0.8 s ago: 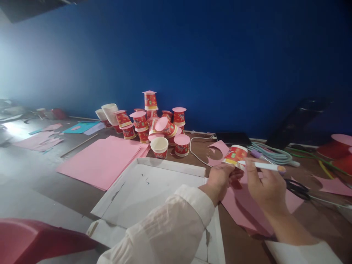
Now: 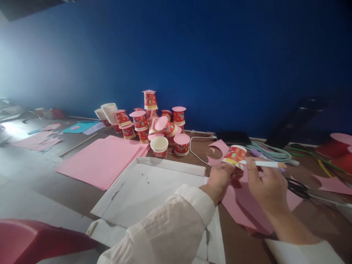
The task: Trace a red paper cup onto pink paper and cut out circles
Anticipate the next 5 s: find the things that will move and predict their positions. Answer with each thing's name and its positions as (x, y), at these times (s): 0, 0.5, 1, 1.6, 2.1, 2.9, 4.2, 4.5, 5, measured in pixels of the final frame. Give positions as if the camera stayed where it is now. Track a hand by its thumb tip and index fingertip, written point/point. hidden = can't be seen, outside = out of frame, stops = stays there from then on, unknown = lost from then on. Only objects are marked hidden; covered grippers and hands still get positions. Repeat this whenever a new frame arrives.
white marker with orange end: (263, 164) (264, 163) (263, 163) (273, 166) (269, 166) (265, 167) (270, 167) (265, 166) (261, 164)
left hand: (241, 162)/(238, 168) (239, 163)/(238, 169) (240, 162)/(237, 168) (233, 166)/(237, 165) (235, 165)/(238, 166) (239, 163)/(238, 168) (233, 164)/(235, 164) stops
right hand: (247, 162)/(245, 158) (248, 162)/(246, 158) (248, 161)/(246, 158) (253, 157)/(253, 158) (250, 158)/(252, 160) (247, 159)/(248, 161) (253, 158)/(250, 159) (249, 161)/(246, 156) (247, 162)/(243, 159)

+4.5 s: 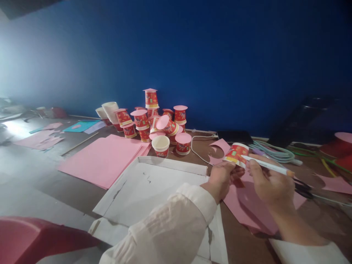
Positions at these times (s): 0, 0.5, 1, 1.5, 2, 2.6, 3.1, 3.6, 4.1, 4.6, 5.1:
white marker with orange end: (267, 165) (264, 163) (266, 161) (267, 162) (265, 161) (265, 161) (266, 160) (266, 161) (265, 161) (267, 160) (273, 161)
right hand: (252, 160)/(248, 155) (249, 161)/(246, 159) (249, 161)/(250, 160) (250, 161)/(249, 159) (250, 160)/(250, 161) (250, 159)/(250, 160) (250, 160)/(249, 162) (250, 160)/(248, 159) (251, 160)/(250, 159) (249, 160)/(250, 160) (255, 157)/(255, 162)

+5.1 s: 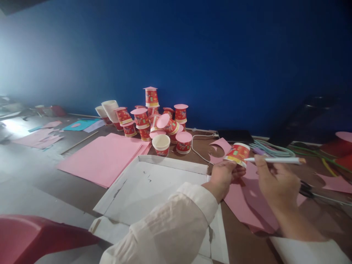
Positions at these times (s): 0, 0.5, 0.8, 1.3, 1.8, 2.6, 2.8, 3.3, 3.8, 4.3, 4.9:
white marker with orange end: (274, 160) (272, 161) (270, 163) (271, 163) (271, 163) (269, 163) (268, 163) (280, 165) (271, 164) stops

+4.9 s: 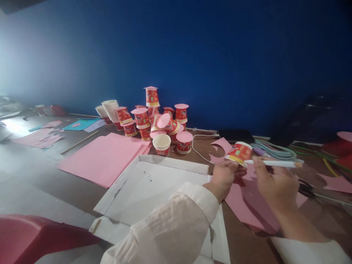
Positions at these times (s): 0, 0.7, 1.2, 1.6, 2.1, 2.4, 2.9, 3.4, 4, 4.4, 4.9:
white marker with orange end: (273, 163) (272, 163) (286, 166) (273, 164) (273, 164) (277, 166) (276, 166) (272, 165) (271, 164) (269, 164) (272, 164)
left hand: (239, 162)/(241, 165) (239, 162)/(242, 165) (242, 161)/(243, 166) (242, 165)/(246, 170) (242, 165)/(246, 172) (241, 162)/(243, 167) (244, 159)/(243, 164) (244, 165)/(247, 171) (242, 169)/(246, 175) (242, 170)/(246, 177) (242, 168)/(246, 174)

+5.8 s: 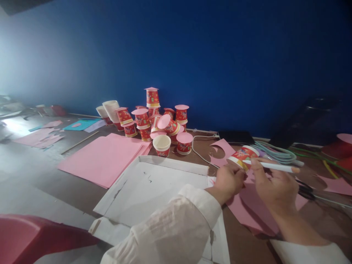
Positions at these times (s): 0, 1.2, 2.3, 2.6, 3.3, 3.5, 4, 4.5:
left hand: (242, 172)/(246, 178) (243, 173)/(246, 180) (246, 163)/(245, 170) (246, 161)/(244, 167) (244, 167)/(246, 172) (244, 162)/(244, 167) (243, 163)/(243, 171) (245, 163)/(244, 171)

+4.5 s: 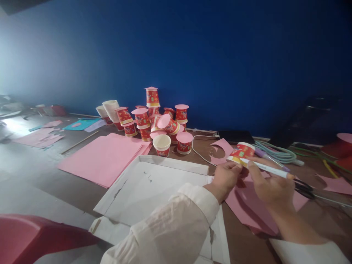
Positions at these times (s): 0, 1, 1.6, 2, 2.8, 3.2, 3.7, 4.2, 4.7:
white marker with orange end: (267, 168) (282, 170) (279, 168) (276, 168) (274, 167) (273, 168) (268, 168) stops
left hand: (245, 163)/(244, 170) (239, 161)/(241, 164) (239, 162)/(242, 162) (244, 162)/(245, 163) (248, 162)/(247, 169) (245, 166)/(248, 173) (243, 168)/(245, 175) stops
right hand: (251, 162)/(248, 159) (262, 161)/(257, 158) (261, 162)/(258, 160) (259, 161)/(256, 160) (256, 161)/(254, 160) (256, 161)/(254, 160) (251, 162)/(250, 160) stops

